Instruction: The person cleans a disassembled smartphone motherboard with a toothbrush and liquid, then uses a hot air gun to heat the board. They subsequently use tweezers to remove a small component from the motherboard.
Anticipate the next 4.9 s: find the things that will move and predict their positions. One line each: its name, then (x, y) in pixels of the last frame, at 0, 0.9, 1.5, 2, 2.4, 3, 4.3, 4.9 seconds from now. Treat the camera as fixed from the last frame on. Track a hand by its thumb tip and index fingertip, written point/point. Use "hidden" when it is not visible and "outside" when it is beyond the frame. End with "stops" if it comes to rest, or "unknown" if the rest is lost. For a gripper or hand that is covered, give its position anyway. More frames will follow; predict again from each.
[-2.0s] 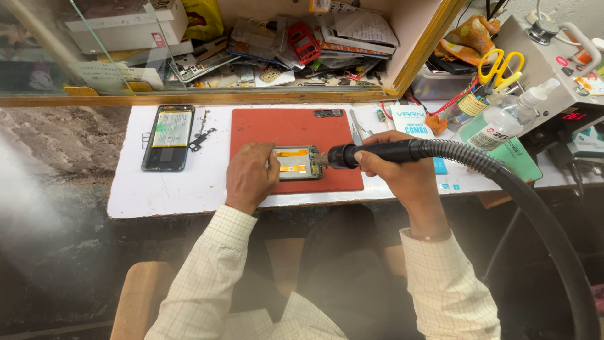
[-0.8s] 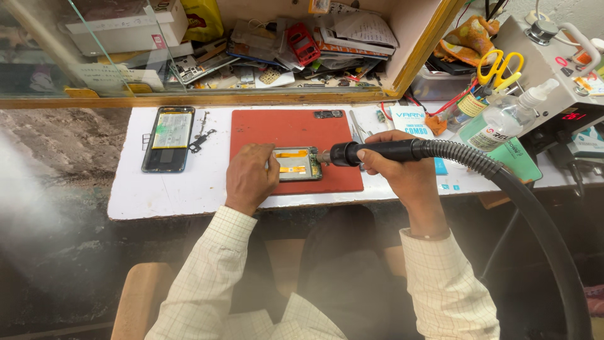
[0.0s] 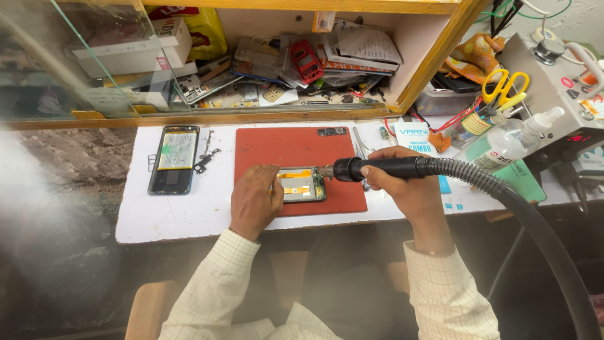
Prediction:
black hot air gun with hose: (379, 168) (381, 168) (383, 176) (380, 191) (384, 205) (379, 180) (379, 190) (388, 191)
left hand: (276, 178)/(278, 167) (279, 209)/(275, 160) (279, 207)/(274, 163) (278, 207)/(274, 162) (278, 209)/(274, 162) (278, 208)/(274, 162) (278, 209)/(274, 163) (318, 221)/(313, 183)
right hand: (366, 170)/(371, 161) (366, 170)/(371, 160) (371, 179)/(375, 167) (367, 194)/(371, 181) (372, 209)/(376, 196) (367, 182)/(375, 169) (366, 193)/(373, 179) (379, 197)/(386, 182)

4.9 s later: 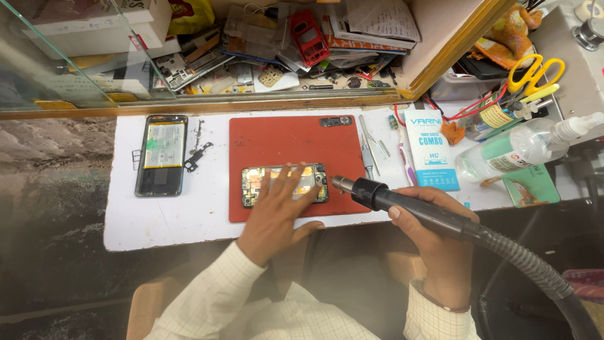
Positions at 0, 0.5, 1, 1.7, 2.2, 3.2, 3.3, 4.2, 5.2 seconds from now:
black hot air gun with hose: (404, 205) (405, 206) (393, 194) (395, 218) (390, 195) (401, 217) (399, 217) (387, 187) outside
left hand: (323, 225)/(318, 185) (333, 227)/(324, 185) (311, 205)/(297, 178) (290, 194)/(285, 191) stops
right hand: (393, 212)/(401, 193) (393, 213)/(400, 194) (377, 196)/(385, 181) (381, 222)/(386, 205) (373, 197)/(382, 181) (386, 221)/(392, 204) (386, 223)/(392, 206) (372, 189)/(380, 175) outside

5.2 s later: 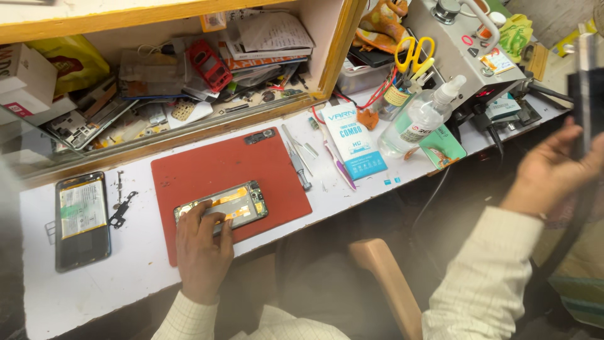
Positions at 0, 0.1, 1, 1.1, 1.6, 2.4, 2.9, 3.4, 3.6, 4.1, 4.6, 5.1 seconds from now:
black hot air gun with hose: (587, 99) (564, 93) (519, 73) (520, 79) hidden hidden hidden hidden hidden hidden hidden hidden
opened smartphone frame with motherboard and orange flex cables: (223, 211) (223, 211) (223, 211) (223, 211) (231, 210) (223, 209) (232, 179) stops
small thin metal blade: hidden hidden hidden hidden hidden (334, 205) (325, 217) (262, 147) (240, 128) (226, 131) stops
left hand: (228, 222)/(220, 219) (228, 223)/(220, 219) (230, 221)/(221, 216) (233, 221)/(222, 213) (246, 231)/(219, 186) (223, 201)/(213, 193) (222, 168)/(217, 150) (223, 152)/(215, 140) (223, 151)/(216, 137) stops
right hand: outside/(591, 126) (596, 122)/(576, 111) (545, 96)/(511, 102) (542, 103)/(508, 110) (469, 155)/(460, 165) (319, 223)/(323, 202) (326, 217)/(323, 210) (269, 151)/(265, 144) (247, 131)/(244, 124) (235, 132)/(235, 129) (238, 126)/(238, 129) (234, 128)/(233, 125)

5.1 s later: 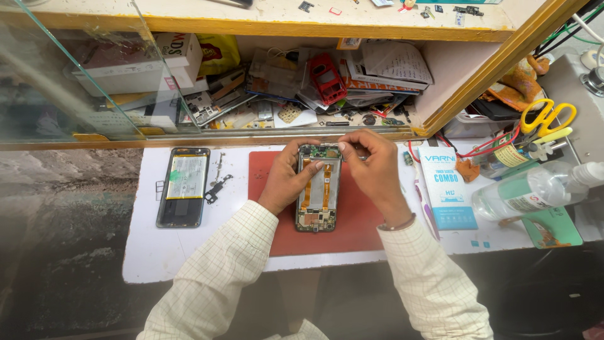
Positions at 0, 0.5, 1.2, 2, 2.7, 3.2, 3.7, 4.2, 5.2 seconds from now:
small thin metal blade: (331, 144) (320, 145) (317, 147) (317, 144) (315, 145) stops
left hand: (322, 163)/(319, 145) (321, 163)/(320, 145) (323, 165)/(321, 145) (325, 168)/(323, 136) (328, 170)/(326, 153) (329, 171)/(328, 153) (330, 172)/(328, 157) (330, 175)/(328, 168) (324, 166)/(326, 157)
right hand: (342, 145)/(341, 142) (324, 147)/(325, 143) (322, 148)/(322, 145) (322, 143)/(322, 139) (319, 141)/(322, 139) (318, 144)/(321, 140) (317, 144)/(320, 141) (319, 147)/(322, 150) (319, 145)/(323, 145)

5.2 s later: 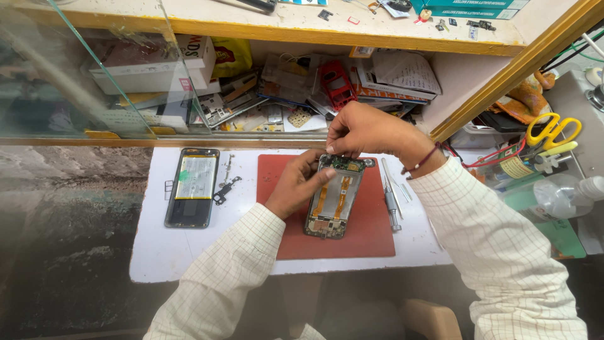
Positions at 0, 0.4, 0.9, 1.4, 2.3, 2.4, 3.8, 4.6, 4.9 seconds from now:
opened smartphone frame with motherboard and orange flex cables: (334, 197) (330, 194) (323, 193) stops
small thin metal blade: (328, 155) (337, 161) (346, 169) (345, 168) (341, 158) (341, 158) (342, 158) (342, 155) (341, 153)
left hand: (334, 172)/(335, 164) (320, 158)/(323, 163) (305, 149)/(316, 158) (296, 145)/(334, 145) (293, 148)/(335, 147) (293, 149)/(334, 147) (288, 148)/(333, 151) (293, 149)/(328, 159) (294, 148)/(328, 159)
right hand: (330, 152)/(333, 152) (352, 134)/(352, 133) (355, 171)/(353, 166) (350, 171)/(349, 164) (347, 161)/(347, 157) (345, 161)/(346, 157) (346, 160)/(345, 158) (347, 158)/(347, 152) (346, 154)/(346, 151)

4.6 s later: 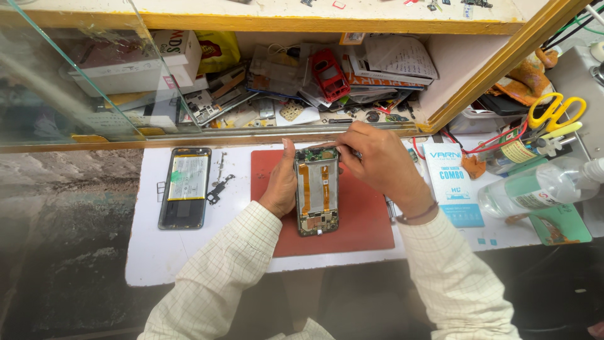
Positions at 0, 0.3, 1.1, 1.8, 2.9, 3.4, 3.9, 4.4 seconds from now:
small thin metal blade: (335, 146) (334, 144) (334, 143) (331, 142) (325, 138) (325, 145) (329, 152) (328, 153)
right hand: (341, 149)/(341, 143) (339, 145)/(340, 142) (340, 145)/(339, 139) (341, 141)/(339, 141) (332, 134)/(329, 133) (326, 143)/(323, 138) (333, 152)/(329, 146) (334, 153)/(329, 147)

